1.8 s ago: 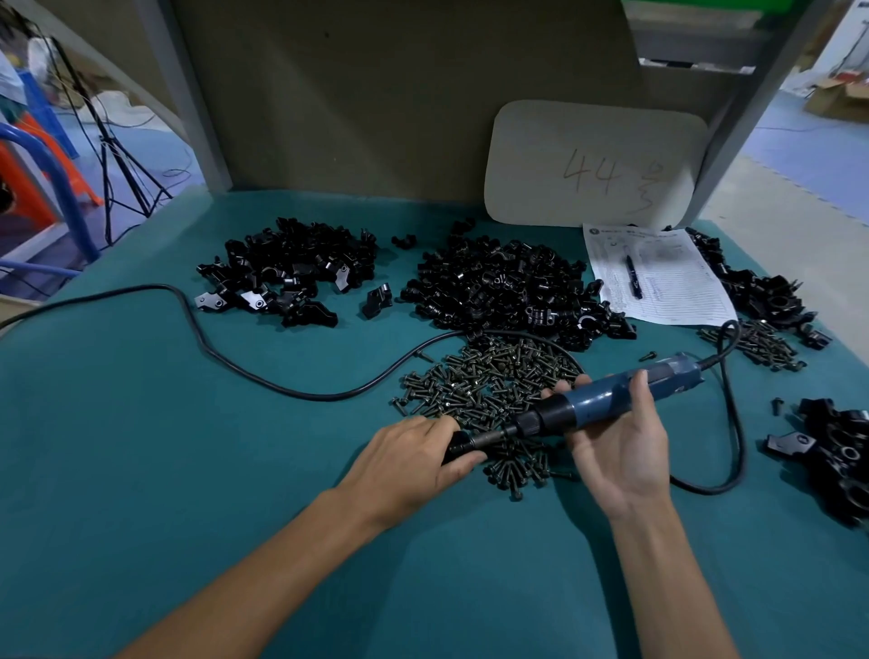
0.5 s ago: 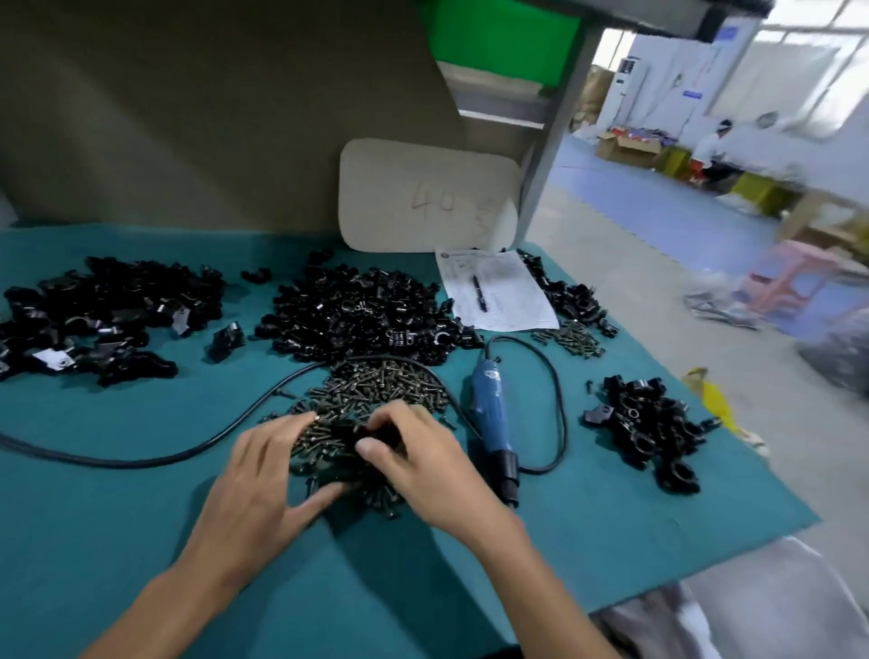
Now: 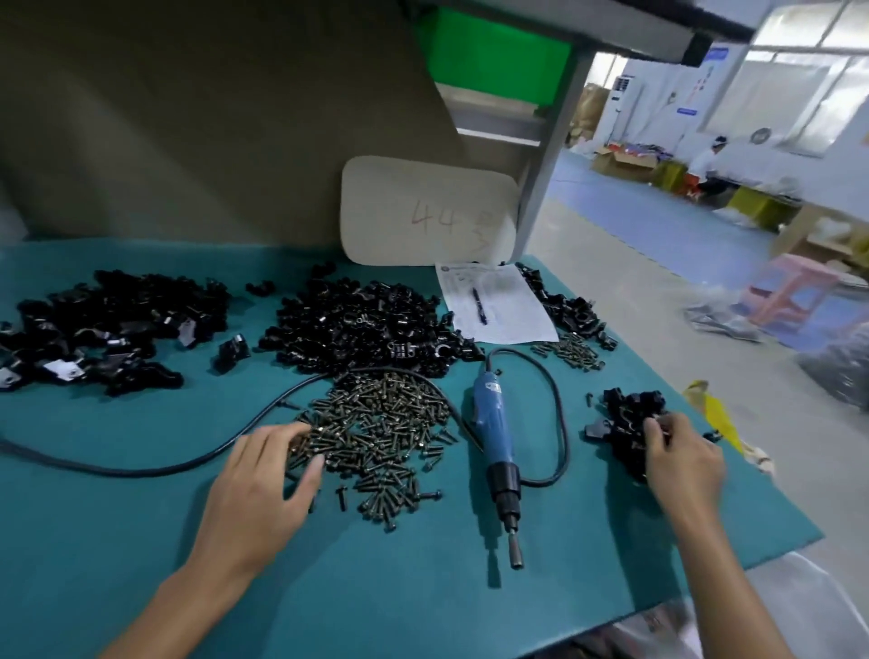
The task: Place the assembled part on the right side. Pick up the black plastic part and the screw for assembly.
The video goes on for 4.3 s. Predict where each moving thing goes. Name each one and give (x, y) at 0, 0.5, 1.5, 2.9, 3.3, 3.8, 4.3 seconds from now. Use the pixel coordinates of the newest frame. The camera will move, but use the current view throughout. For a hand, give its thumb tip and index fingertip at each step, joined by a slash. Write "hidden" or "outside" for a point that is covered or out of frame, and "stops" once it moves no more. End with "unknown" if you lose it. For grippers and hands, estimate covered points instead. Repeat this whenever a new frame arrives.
black plastic bracket with metal tab: (231, 353) (231, 350) (276, 409) (326, 454) (320, 462) stops
black plastic clamp cap: hidden (471, 352) (380, 407) (364, 441) (342, 447) (332, 442) (334, 445)
left hand: (321, 461)/(307, 432) (233, 356)/(226, 341) (302, 406)/(275, 386) (349, 452)/(353, 429) (341, 462)/(343, 426) (342, 456)/(347, 440) (336, 461)/(335, 428)
right hand: (653, 427)/(658, 434) (459, 362)/(462, 346) (371, 403)/(384, 402) (371, 425)/(355, 422) (350, 428)/(338, 434) (348, 443)/(329, 426) (349, 448)/(334, 434)

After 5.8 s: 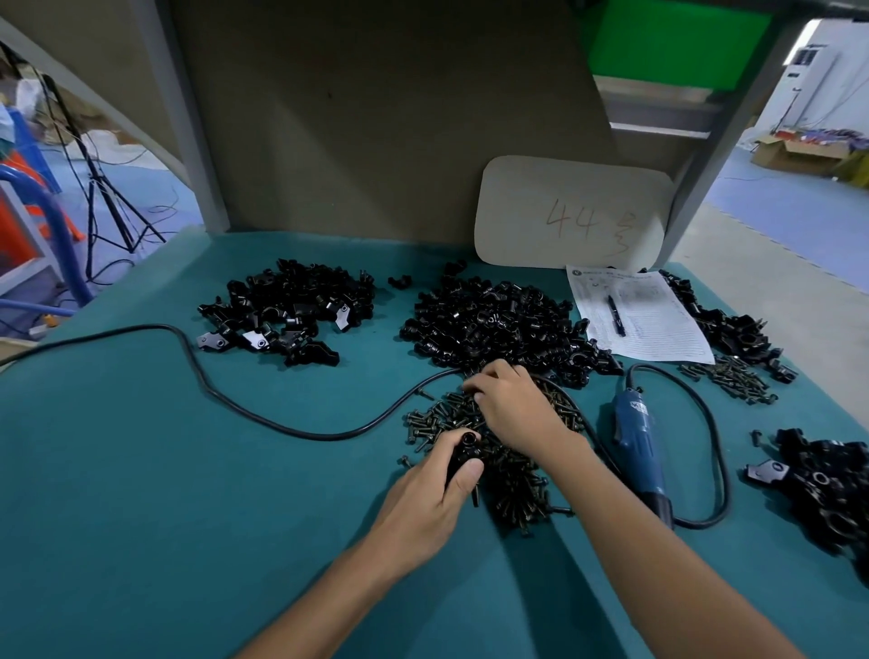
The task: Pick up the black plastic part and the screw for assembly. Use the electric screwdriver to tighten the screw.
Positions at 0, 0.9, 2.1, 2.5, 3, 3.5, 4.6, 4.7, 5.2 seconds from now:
blue electric screwdriver: (641, 462) (641, 462) (641, 462) (641, 462) (665, 457) (618, 432) (611, 433) (609, 433) (613, 445)
black plastic bracket with metal tab: (462, 455) (468, 455) (473, 467) (470, 464) (476, 465) (479, 467) (479, 471) (479, 471) (486, 478)
black plastic clamp cap: (470, 444) (476, 447) (481, 457) (479, 455) (484, 457) (489, 459) (487, 465) (487, 465) (494, 471)
dark metal screw: hidden (496, 450) (491, 460) (489, 463) (495, 462) (500, 461) (495, 470) (495, 470) (499, 480)
left hand: (480, 459)/(478, 430) (483, 463)/(479, 438) (488, 473)/(487, 445) (488, 470)/(483, 438) (491, 471)/(486, 440) (495, 474)/(489, 443) (493, 479)/(485, 444) (493, 480)/(486, 448) (496, 483)/(489, 457)
right hand: (481, 390)/(466, 377) (502, 454)/(495, 443) (490, 452)/(498, 472) (559, 433)/(571, 438) (646, 428)/(639, 441) (664, 402)/(623, 403) (648, 410)/(615, 403) (652, 409)/(614, 402) (655, 414)/(617, 422)

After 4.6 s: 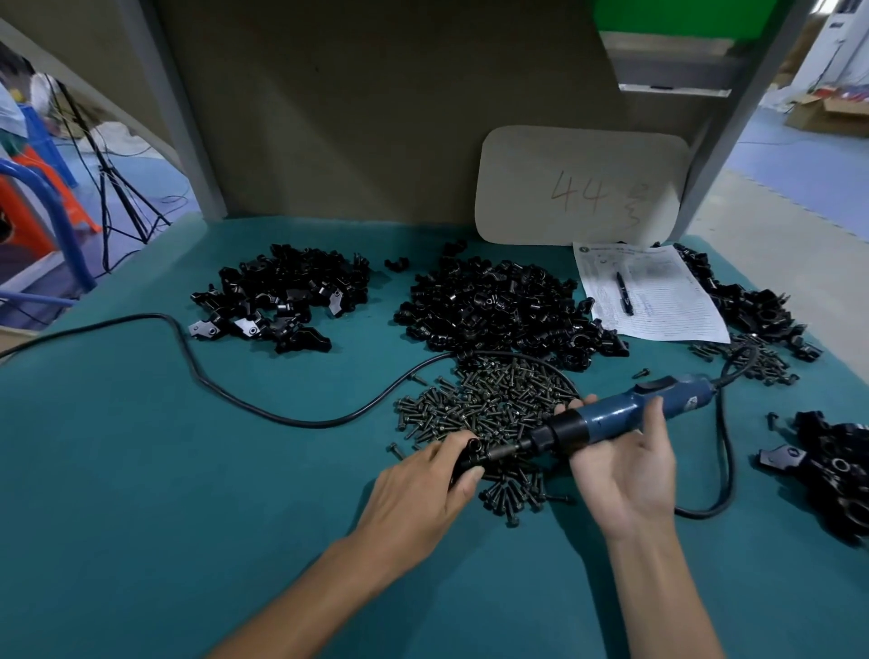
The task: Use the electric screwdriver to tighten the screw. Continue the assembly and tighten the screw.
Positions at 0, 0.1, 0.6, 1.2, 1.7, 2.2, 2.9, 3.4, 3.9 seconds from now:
blue electric screwdriver: (608, 419) (606, 419) (611, 431) (609, 434) (607, 433) (605, 432) (642, 407) (650, 433) (645, 447)
black plastic bracket with metal tab: (467, 459) (468, 459) (475, 465) (476, 465) (476, 465) (477, 465) (458, 456) (407, 437) (420, 439)
black plastic clamp cap: (475, 452) (476, 452) (483, 459) (484, 458) (484, 458) (485, 460) (466, 452) (411, 427) (423, 430)
left hand: (480, 467)/(476, 431) (480, 468)/(476, 435) (485, 471)/(480, 444) (484, 469)/(480, 444) (486, 473)/(482, 446) (486, 472)/(481, 443) (474, 464)/(467, 432) (441, 427)/(425, 402) (435, 429)/(431, 406)
right hand: (649, 394)/(615, 387) (653, 393)/(615, 386) (657, 398)/(618, 407) (645, 398)/(612, 411) (647, 398)/(613, 411) (646, 397)/(610, 409) (674, 372)/(644, 382) (631, 429)/(676, 414) (501, 408)/(498, 399)

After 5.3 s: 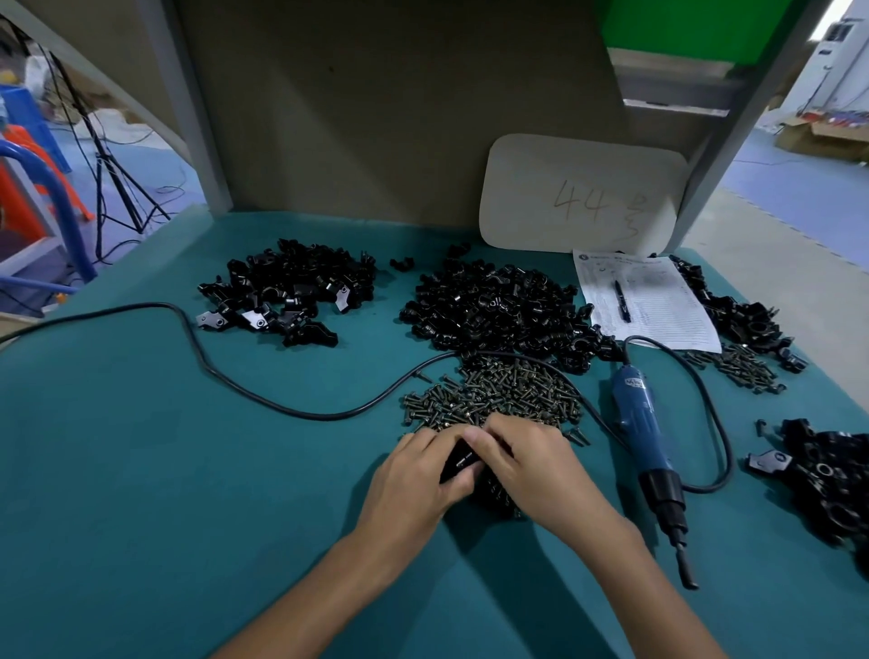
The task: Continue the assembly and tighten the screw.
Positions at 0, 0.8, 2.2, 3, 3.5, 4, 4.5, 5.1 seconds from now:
blue electric screwdriver: (646, 448) (646, 448) (607, 436) (604, 427) (610, 441) (607, 438) stops
black plastic bracket with metal tab: (460, 458) (459, 454) (475, 486) (472, 481) (463, 486) stops
black plastic clamp cap: (466, 454) (466, 447) (482, 480) (477, 477) (469, 483) stops
dark metal screw: (474, 450) (481, 451) (494, 482) (486, 477) (479, 483) stops
left hand: (479, 463)/(472, 428) (479, 457)/(469, 431) (494, 493)/(473, 482) (493, 489)/(462, 476) (485, 490)/(452, 478) (482, 491)/(449, 485) stops
right hand: (468, 433)/(489, 460) (501, 419)/(517, 435) (650, 382)/(619, 405) (649, 364)/(623, 377) (616, 392)/(620, 412) (613, 389)/(617, 406) (609, 391)/(613, 407) (614, 382)/(615, 401)

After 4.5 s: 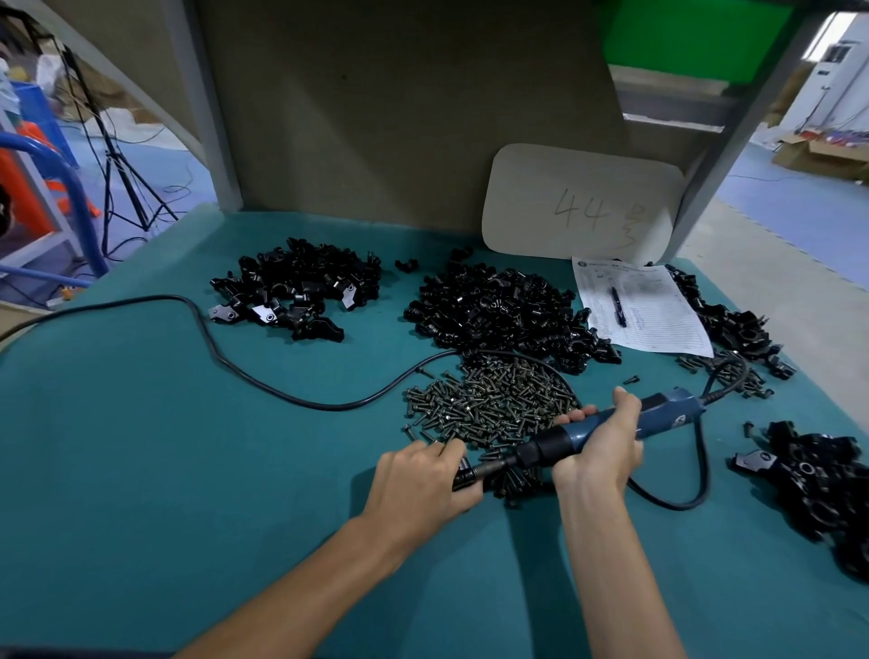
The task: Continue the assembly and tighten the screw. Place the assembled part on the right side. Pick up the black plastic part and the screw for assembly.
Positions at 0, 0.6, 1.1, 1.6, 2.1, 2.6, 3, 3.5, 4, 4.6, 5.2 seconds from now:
blue electric screwdriver: (597, 431) (598, 428) (649, 424) (621, 442) stops
black plastic bracket with metal tab: (462, 474) (461, 476) (473, 483) (482, 466) (788, 433) (822, 453) hidden hidden hidden (816, 449) (816, 449)
black plastic clamp cap: (467, 472) (467, 475) (479, 482) (485, 465) (767, 422) hidden hidden hidden hidden hidden hidden
black plastic bracket with metal tab: hidden hidden hidden hidden hidden hidden hidden (318, 307) (368, 326) (423, 400) (433, 414)
black plastic clamp cap: hidden hidden hidden hidden hidden hidden hidden (493, 316) (495, 327) (494, 414) (487, 418)
left hand: (476, 477)/(449, 475) (479, 477)/(451, 476) (493, 485)/(457, 481) (489, 487)/(466, 457) (496, 469)/(468, 423) (419, 390)/(403, 378) (344, 333)/(311, 295) (350, 320)/(337, 328) (373, 290)/(372, 305) (454, 406)/(436, 394) (451, 426)/(431, 394)
right hand: (603, 387)/(607, 404) (608, 379)/(608, 398) (620, 401)/(638, 414) (463, 468)/(474, 466) (767, 443)/(786, 449) (800, 492)/(840, 490) (589, 360)/(596, 339) (483, 333)/(486, 318) (479, 331)/(497, 328) (487, 412)/(481, 395) (503, 411)/(487, 396)

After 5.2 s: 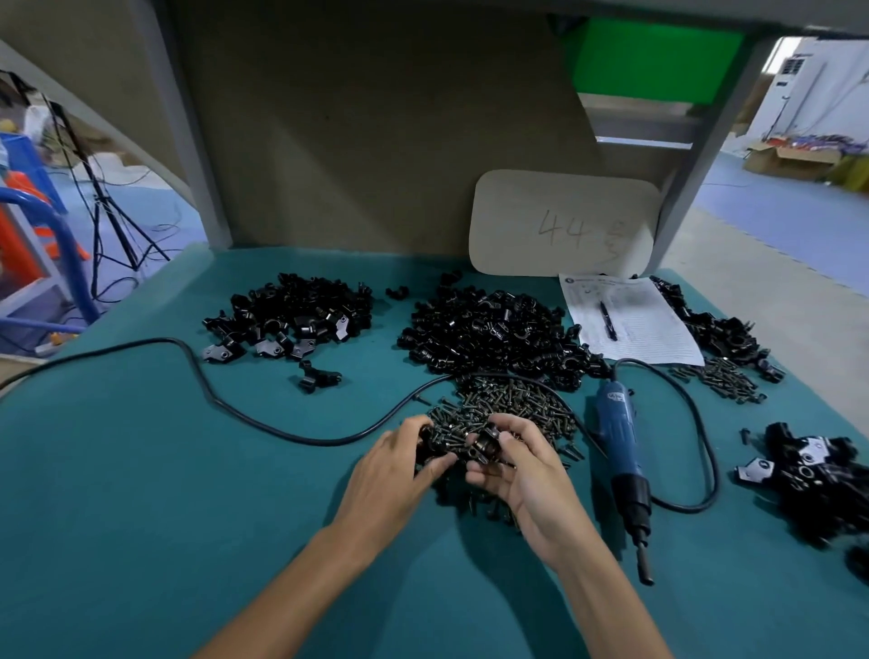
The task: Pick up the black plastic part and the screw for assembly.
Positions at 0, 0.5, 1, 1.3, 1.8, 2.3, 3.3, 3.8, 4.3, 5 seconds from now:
black plastic clamp cap: (486, 443) (479, 443) (459, 437) (449, 437) stops
dark metal screw: hidden hidden hidden hidden hidden hidden hidden (509, 427) (458, 432) (468, 427)
left hand: (451, 454)/(428, 422) (438, 444)/(428, 440) (440, 455)/(432, 428) (449, 454)/(441, 425) (450, 451)/(444, 418) stops
right hand: (501, 435)/(484, 421) (492, 437)/(485, 422) (461, 446)/(462, 425) (461, 443)/(446, 418) (457, 437)/(451, 419) (452, 440)/(451, 426) (458, 432)/(456, 421) (513, 424)/(509, 419) (461, 429)/(454, 428) (480, 429)/(466, 421)

